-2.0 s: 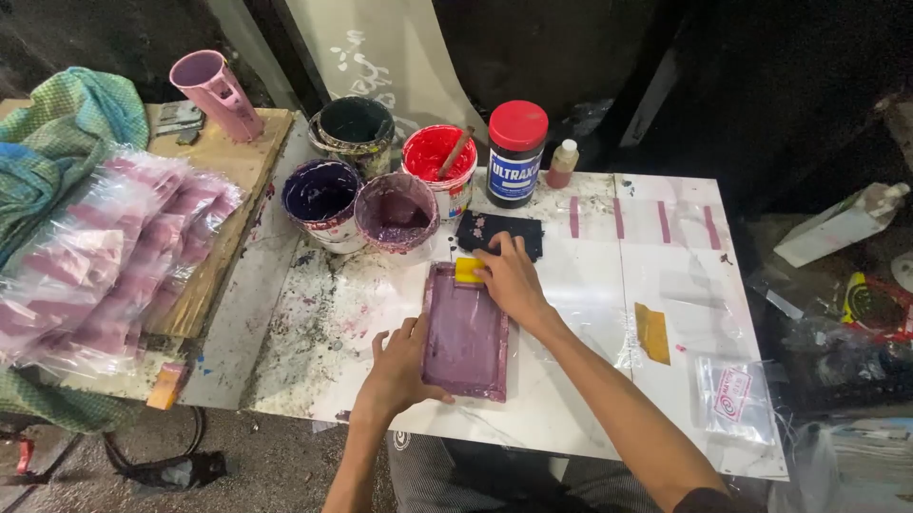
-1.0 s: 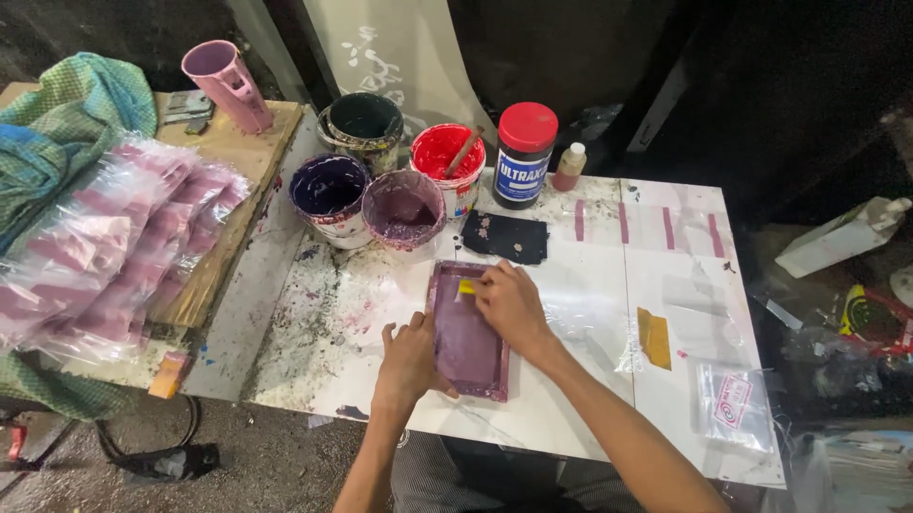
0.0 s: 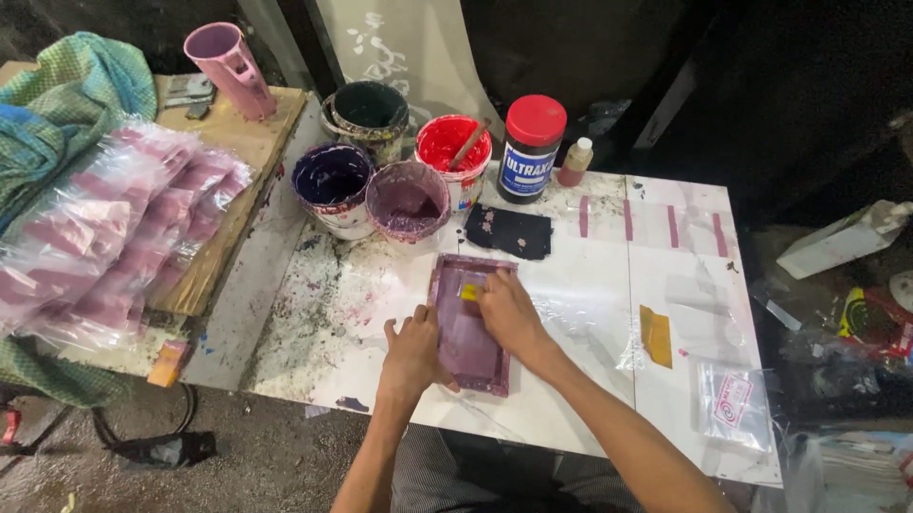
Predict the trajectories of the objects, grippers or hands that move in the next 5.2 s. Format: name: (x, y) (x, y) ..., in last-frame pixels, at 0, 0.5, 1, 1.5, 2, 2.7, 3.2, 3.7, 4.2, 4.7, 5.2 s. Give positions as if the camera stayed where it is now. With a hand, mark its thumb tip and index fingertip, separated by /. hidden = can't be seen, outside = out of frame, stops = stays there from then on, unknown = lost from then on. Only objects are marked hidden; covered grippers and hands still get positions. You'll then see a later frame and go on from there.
small yellow squeegee: (471, 292) (466, 295) (456, 315) (459, 362) (475, 294) (473, 280) (458, 349) (481, 274) (470, 363) (469, 280) (466, 279)
right hand: (479, 297)/(483, 305) (473, 301)/(474, 306) (466, 323)/(463, 321) (470, 365)/(467, 378) (480, 301)/(480, 302) (479, 284)/(479, 291) (467, 361)/(462, 357) (485, 277)/(488, 283) (482, 372)/(475, 366) (474, 284)/(476, 290) (472, 279)/(473, 285)

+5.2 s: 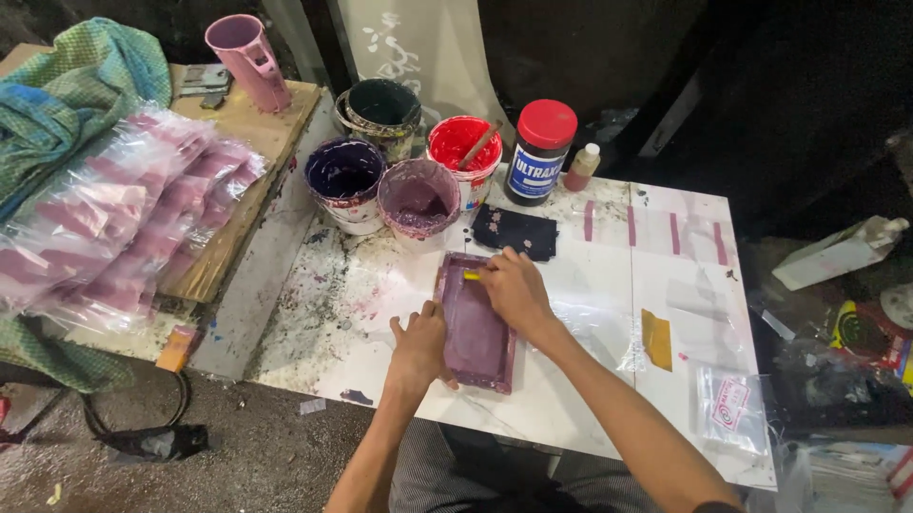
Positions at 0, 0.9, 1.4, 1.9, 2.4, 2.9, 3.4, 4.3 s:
small yellow squeegee: (475, 276) (480, 283) (477, 344) (480, 272) (470, 362) (484, 268) stops
left hand: (446, 385)/(439, 312) (453, 388)/(437, 308) (455, 389)/(438, 308) (454, 389)/(437, 309) (457, 388)/(434, 302) (453, 389)/(437, 310) (453, 388)/(441, 314) (444, 310)/(440, 297)
right hand: (480, 277)/(481, 283) (489, 289)/(488, 296) (486, 352)/(483, 358) (485, 276)/(485, 280) (476, 378)/(480, 367) (487, 273)/(484, 264) (492, 255)/(490, 245) (529, 337)/(525, 315)

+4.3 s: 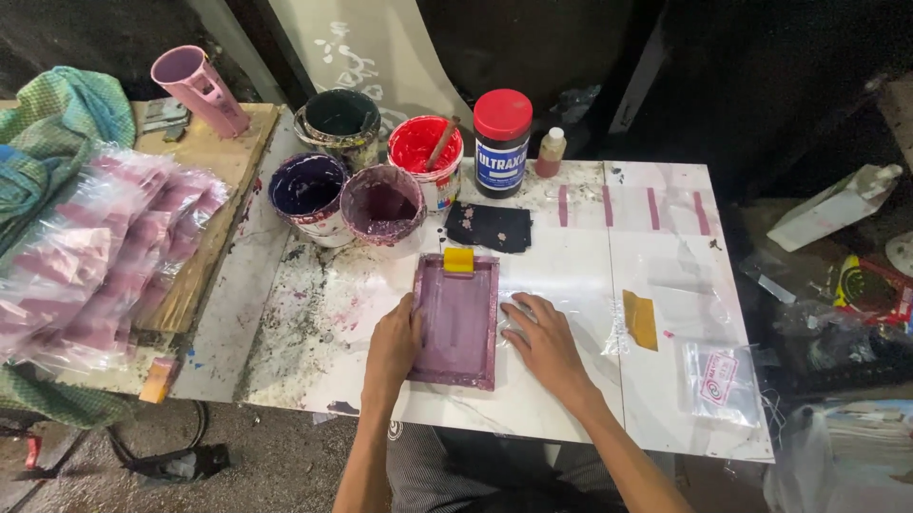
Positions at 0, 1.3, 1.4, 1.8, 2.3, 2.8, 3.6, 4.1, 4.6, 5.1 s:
small yellow squeegee: (458, 261) (458, 261) (458, 261) (458, 261) (458, 261) (458, 261) (506, 243) (570, 248) (534, 258) (515, 260)
purple-stained screen printing frame: (455, 322) (453, 321) (453, 322) (453, 321) (454, 322) (454, 322) (502, 312) (559, 316) (528, 322) (512, 324)
left hand: (418, 313)/(415, 300) (417, 313)/(414, 299) (416, 313)/(413, 299) (417, 313)/(413, 297) (417, 314)/(414, 300) (415, 311)/(413, 298) (469, 311)/(463, 290) (424, 305)/(432, 283) (424, 320)/(442, 303) (424, 319)/(442, 303)
right hand: (507, 331)/(502, 309) (505, 333)/(503, 299) (505, 333)/(501, 299) (505, 333)/(503, 299) (504, 333)/(502, 299) (505, 332)/(503, 299) (544, 328)/(548, 311) (598, 334)/(604, 323) (567, 334)/(570, 324) (548, 331)/(552, 322)

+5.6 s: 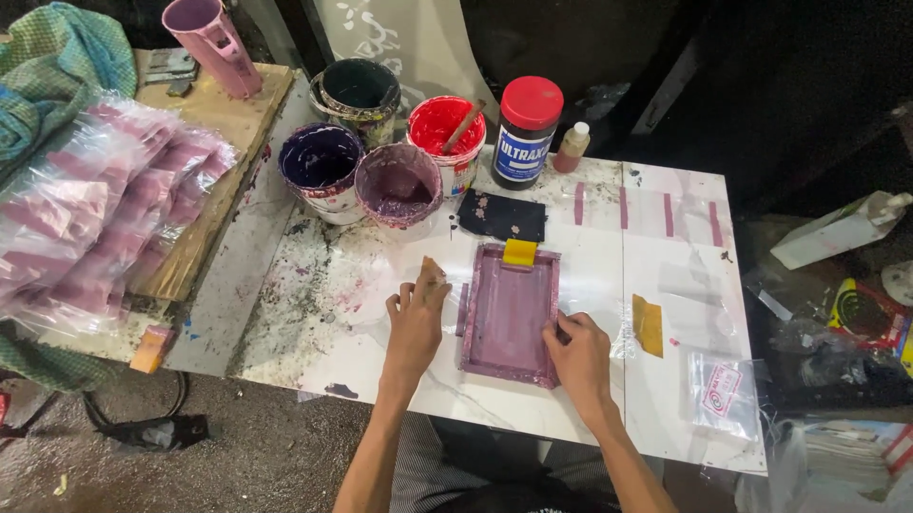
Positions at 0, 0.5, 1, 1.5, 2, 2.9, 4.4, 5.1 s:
small yellow squeegee: (519, 252) (517, 252) (518, 252) (518, 252) (516, 251) (517, 265) (494, 344) (511, 343)
left hand: (431, 305)/(449, 291) (430, 310)/(448, 290) (447, 312)/(465, 284) (477, 320)/(478, 297) (507, 383)/(479, 301) (503, 382)/(477, 307) (509, 380)/(481, 306) (510, 379)/(479, 304)
right hand: (547, 325)/(555, 316) (544, 326)/(555, 316) (556, 321)/(563, 315) (566, 305)/(564, 294) (525, 256)/(518, 240) (525, 273)/(517, 270) (501, 347)/(502, 355) (521, 351)/(508, 339)

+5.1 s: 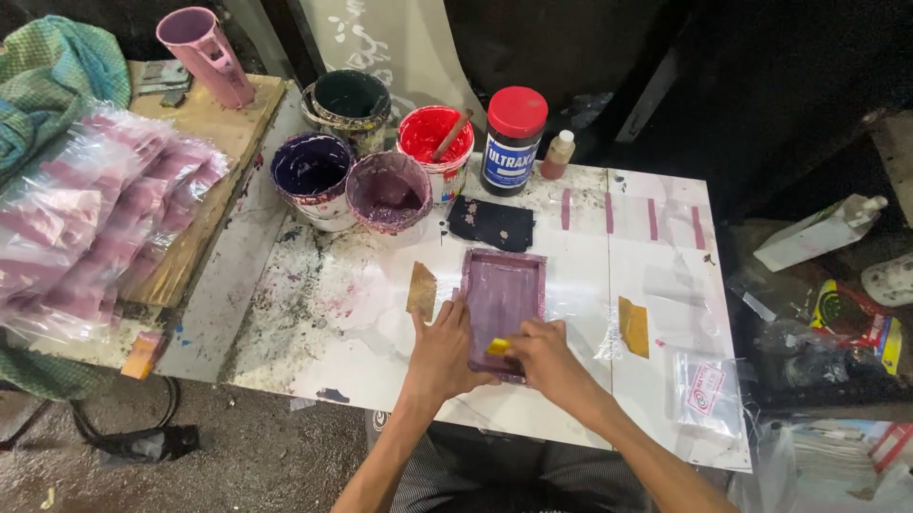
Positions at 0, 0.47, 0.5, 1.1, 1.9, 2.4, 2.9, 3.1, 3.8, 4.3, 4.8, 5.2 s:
small yellow squeegee: (501, 348) (509, 344) (507, 348) (512, 313) (508, 270) (493, 351) (501, 272) (501, 291) (498, 297) (494, 345) (502, 260) (499, 275)
right hand: (511, 355)/(497, 343) (529, 357)/(508, 346) (529, 360)/(508, 350) (522, 317)/(512, 321) (513, 274)/(509, 277) (499, 368)/(502, 363) (505, 276)/(504, 282) (502, 302)/(500, 303) (505, 303)/(500, 310) (500, 368)/(493, 350) (508, 261)/(503, 262) (504, 276)/(500, 282)

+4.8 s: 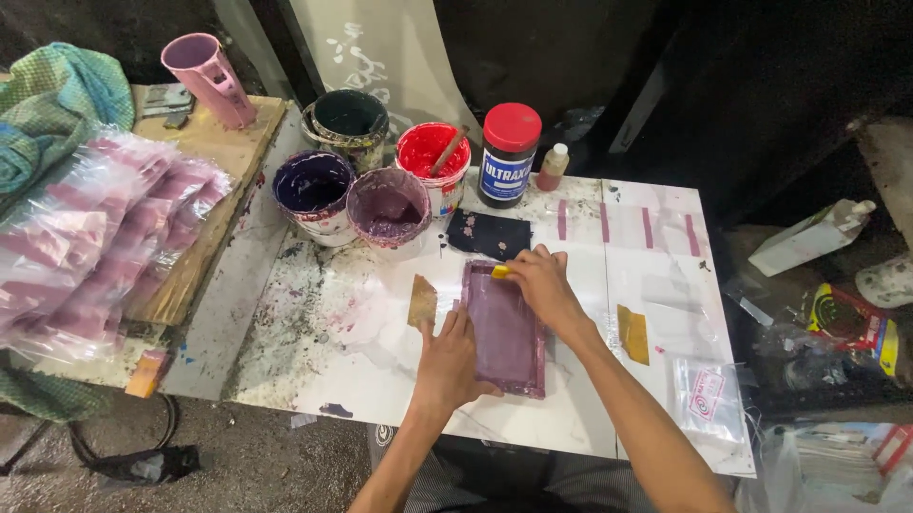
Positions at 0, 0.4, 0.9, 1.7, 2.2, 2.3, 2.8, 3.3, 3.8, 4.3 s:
small yellow squeegee: (502, 272) (500, 287) (500, 275) (490, 356) (506, 303) (510, 287) (507, 274) (511, 268) stops
left hand: (497, 397)/(471, 322) (498, 396)/(474, 324) (494, 395)/(473, 325) (499, 393)/(471, 325) (497, 397)/(471, 324) (498, 396)/(472, 323) (499, 397)/(471, 323) (425, 337)/(438, 319) (415, 340)/(439, 324) (420, 340)/(439, 331)
right hand: (508, 273)/(503, 273) (504, 288)/(501, 294) (507, 274)/(501, 284) (485, 387)/(495, 367) (516, 308)/(511, 312) (518, 293)/(515, 296) (511, 274)/(509, 274) (556, 298)/(552, 288) (535, 358)/(547, 325) (533, 366)/(546, 332)

